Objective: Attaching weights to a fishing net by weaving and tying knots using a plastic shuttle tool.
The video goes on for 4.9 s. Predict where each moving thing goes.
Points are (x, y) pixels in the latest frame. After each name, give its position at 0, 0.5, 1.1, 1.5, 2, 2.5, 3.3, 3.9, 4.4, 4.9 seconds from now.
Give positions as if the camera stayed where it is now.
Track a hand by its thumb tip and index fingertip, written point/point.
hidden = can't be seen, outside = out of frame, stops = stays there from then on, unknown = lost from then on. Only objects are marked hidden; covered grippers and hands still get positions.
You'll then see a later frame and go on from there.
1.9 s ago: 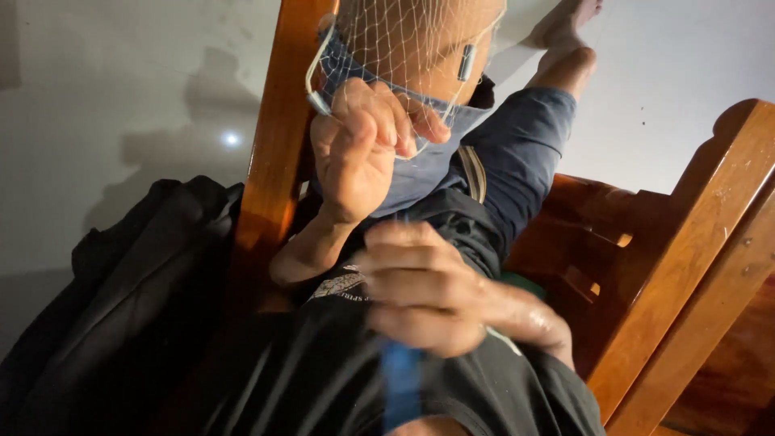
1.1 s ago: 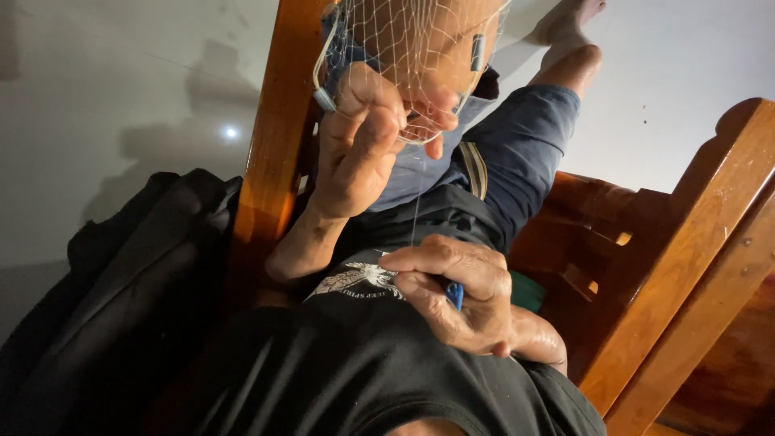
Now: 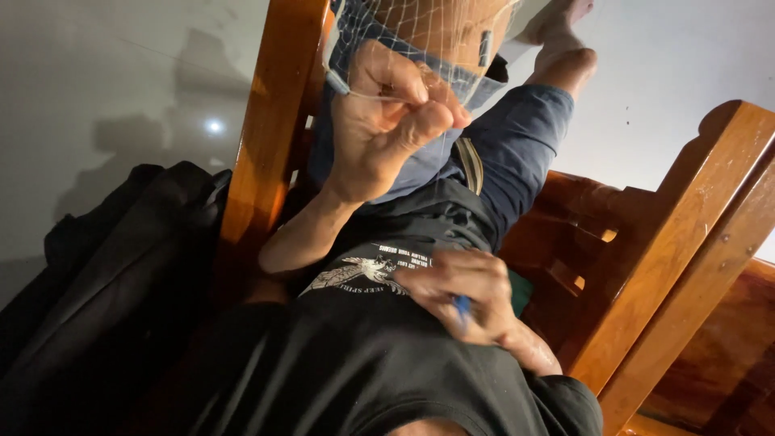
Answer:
blue plastic netting shuttle: (461, 305) (568, 196) (479, 3) (470, 17) (441, 82) (263, 351) (481, 101) (476, 102) (453, 130) (520, 169)
white fishing net with weights: (421, 42) (378, 32) (368, 35) (368, 34) (376, 32) (400, 30) (400, 33) (396, 34) (405, 34) (400, 30)
left hand: (441, 117)/(416, 99) (364, 85)/(361, 77) (373, 96)/(373, 98) (375, 102)/(374, 89) (400, 106)/(426, 95) (401, 109)/(434, 107) (424, 115)/(430, 115) (423, 118)/(426, 118) (435, 122)/(442, 114) (396, 84)/(411, 101)
right hand: (460, 268)/(440, 276) (522, 213)/(531, 195) outside outside (420, 144)/(385, 148) (284, 343)/(241, 320) (497, 102)/(499, 81) (490, 101)/(495, 79) (442, 134)/(463, 87) (477, 173)/(501, 133)

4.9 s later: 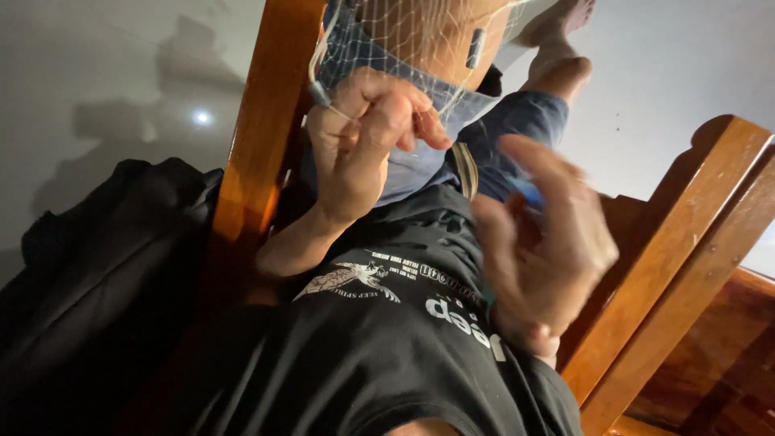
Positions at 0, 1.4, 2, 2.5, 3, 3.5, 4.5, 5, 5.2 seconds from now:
blue plastic netting shuttle: (527, 191) (391, 239) (465, 111) (463, 112) (444, 130) (522, 174) (689, 268) (727, 285) (695, 247)
left hand: (404, 102)/(418, 118) (418, 129)/(419, 120) (410, 115)/(405, 126) (407, 117)/(404, 123) (418, 129)/(422, 122) (407, 112)/(408, 123) (376, 93)/(394, 119) (373, 93)/(395, 121) (381, 99)/(402, 117)
right hand: (484, 194)/(508, 153) (420, 208)/(384, 194) (484, 116)/(484, 97) (488, 110)/(487, 99) (441, 129)/(465, 97) (484, 183)/(497, 160) (644, 251)/(607, 249) (647, 303)/(660, 275) (644, 234)/(651, 227)

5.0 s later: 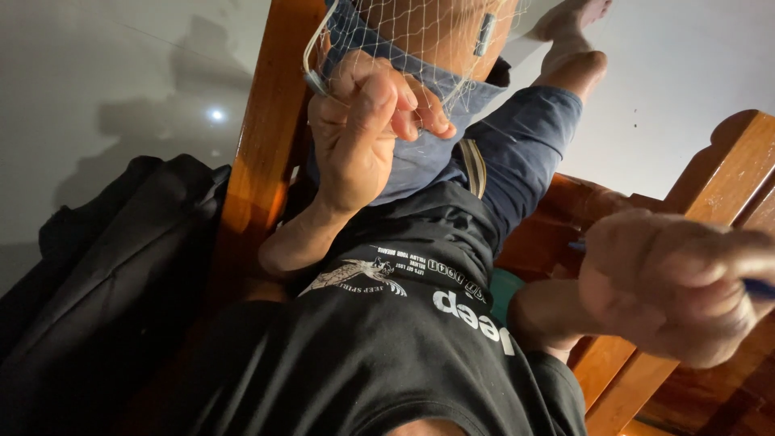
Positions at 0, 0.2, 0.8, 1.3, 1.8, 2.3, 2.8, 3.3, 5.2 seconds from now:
blue plastic netting shuttle: (753, 287) (718, 246) (680, 307) (507, 305) (377, 297) (423, 193) (479, 65) (445, 91) outside
white fishing net with weights: (412, 39) (413, 37) (414, 31) (402, 22) (407, 27) (403, 21) (399, 19) (398, 20) (402, 7)
left hand: (383, 85)/(405, 115) (392, 91)/(412, 110) (439, 99)/(442, 98) (414, 110)/(405, 99) (434, 153)/(417, 114) (399, 92)/(401, 88) (388, 88)/(400, 89) (424, 100)/(429, 99) (395, 71)/(412, 96)
right hand: (665, 304)/(680, 274) (663, 232)/(672, 225) (610, 300)/(577, 285) (486, 257)/(468, 249) (404, 296)/(385, 238) (512, 95)/(541, 125) (504, 31)/(515, 41) (487, 69)/(458, 69) (614, 74)/(619, 60)

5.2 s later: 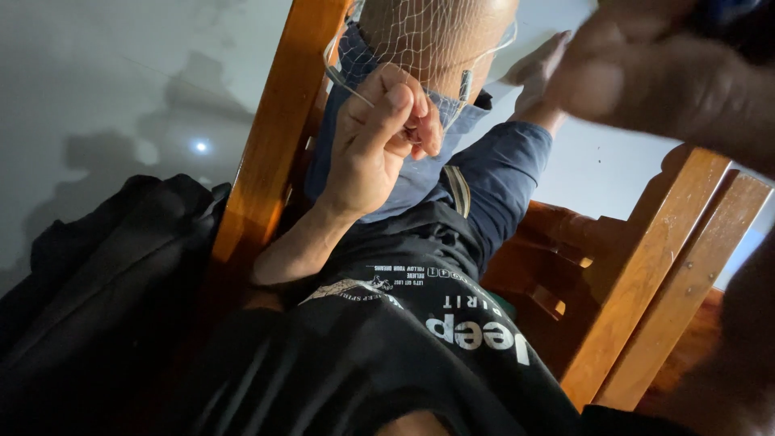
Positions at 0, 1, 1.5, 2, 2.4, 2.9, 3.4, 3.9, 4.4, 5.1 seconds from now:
blue plastic netting shuttle: (727, 12) (399, 297) (426, 212) (455, 121) (465, 133) (444, 130) (391, 110) hidden hidden (458, 79)
white fishing net with weights: (412, 46) (393, 39) (344, 40) (347, 49) (357, 51) (366, 47) (388, 44) (410, 25) (383, 44) (376, 56)
left hand: (405, 95)/(417, 116) (404, 83)/(398, 108) (332, 84)/(353, 73) (339, 96)/(373, 87) (357, 110)/(386, 104) (364, 102)/(392, 96) (407, 120)/(423, 111) (397, 118)/(408, 122) (390, 105)/(395, 117) (386, 113)/(390, 126)
right hand: (578, 100)/(581, 92) (381, 280)/(377, 249) (535, 140)/(512, 164) (472, 95)/(448, 100) (500, 133)/(475, 124) (458, 138)/(457, 123) (394, 106)/(395, 93) outside (516, 50)/(567, 56) (475, 49)/(456, 72)

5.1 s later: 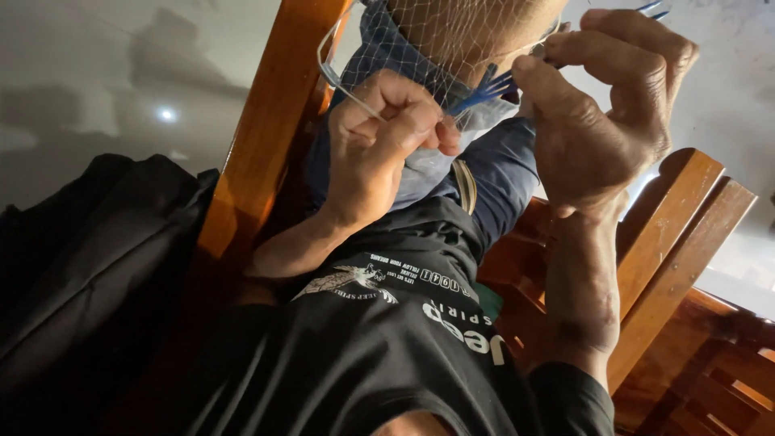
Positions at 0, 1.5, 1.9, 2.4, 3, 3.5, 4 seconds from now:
blue plastic netting shuttle: (515, 80) outside (599, 183) (661, 169) (527, 269) (509, 279) (493, 291)
left hand: (429, 112)/(430, 126) (438, 115)/(436, 124) (423, 105)/(426, 122) (419, 111)/(420, 119) (425, 110)/(427, 123) (454, 102)/(457, 108) (426, 117)/(431, 117)
right hand: (538, 47)/(515, 72) (709, 227)/(717, 192) (544, 186)/(511, 185) (586, 168)/(556, 160) (471, 255)/(453, 248) (462, 256)/(445, 254) (448, 267)/(440, 252)

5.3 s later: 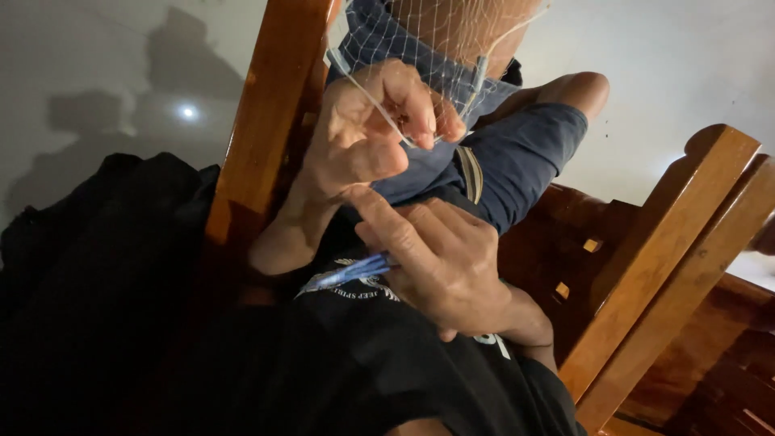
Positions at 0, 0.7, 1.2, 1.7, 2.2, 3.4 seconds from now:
blue plastic netting shuttle: (375, 264) (492, 123) (505, 117) (489, 121) (466, 115) (478, 103)
white fishing net with weights: (424, 46) (412, 34) (415, 39) stops
left hand: (409, 148)/(425, 129) (420, 95)/(420, 111) (417, 96)/(417, 109) (415, 99)/(417, 113) (414, 106)/(415, 118) (404, 88)/(408, 109)
right hand: (366, 227)/(363, 189) (528, 135)/(514, 121) (521, 123)/(518, 117) (494, 125)/(503, 109) (473, 119)/(486, 104) (486, 112)/(493, 88)

